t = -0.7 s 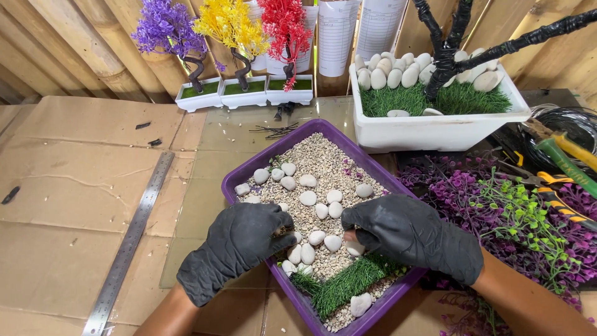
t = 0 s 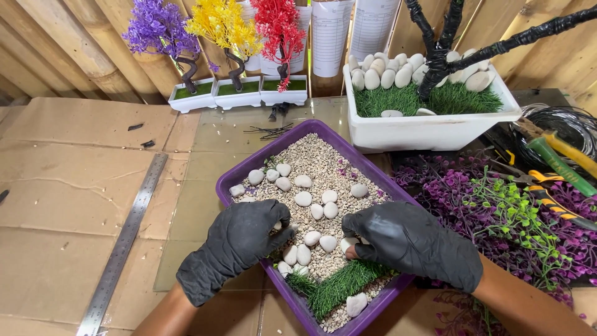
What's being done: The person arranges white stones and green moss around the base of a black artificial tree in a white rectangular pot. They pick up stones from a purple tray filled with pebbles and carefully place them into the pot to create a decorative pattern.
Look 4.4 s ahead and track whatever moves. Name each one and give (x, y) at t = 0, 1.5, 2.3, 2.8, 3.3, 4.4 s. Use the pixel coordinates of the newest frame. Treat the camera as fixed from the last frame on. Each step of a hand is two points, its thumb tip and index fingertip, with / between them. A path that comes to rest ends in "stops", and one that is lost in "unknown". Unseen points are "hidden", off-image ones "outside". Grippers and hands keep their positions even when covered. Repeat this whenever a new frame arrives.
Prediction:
white oval stone: (348, 245) (371, 194) hidden hidden hidden (406, 96)
left hand: (291, 227)/(280, 222) (292, 215)/(295, 206) (296, 224)/(299, 208) (296, 221)/(294, 210) (379, 120)/(366, 129) (391, 91)/(400, 77)
right hand: (345, 250)/(363, 240) (361, 210)/(358, 186) (375, 181)/(361, 165) (377, 208)/(359, 201) (433, 83)/(441, 88) (409, 135)/(411, 121)

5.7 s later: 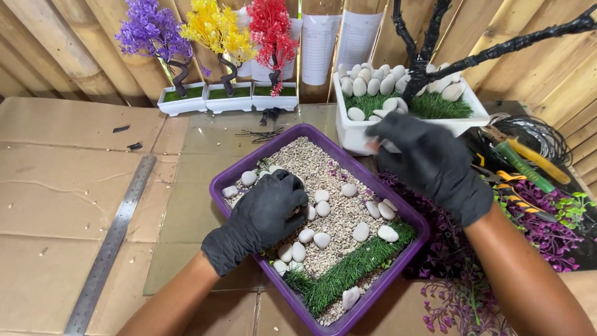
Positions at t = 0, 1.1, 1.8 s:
left hand: (306, 215)/(300, 205) (303, 214)/(297, 216) (281, 227)/(275, 218)
right hand: (377, 148)/(377, 136) (365, 284)/(346, 275) (348, 278)/(324, 276)

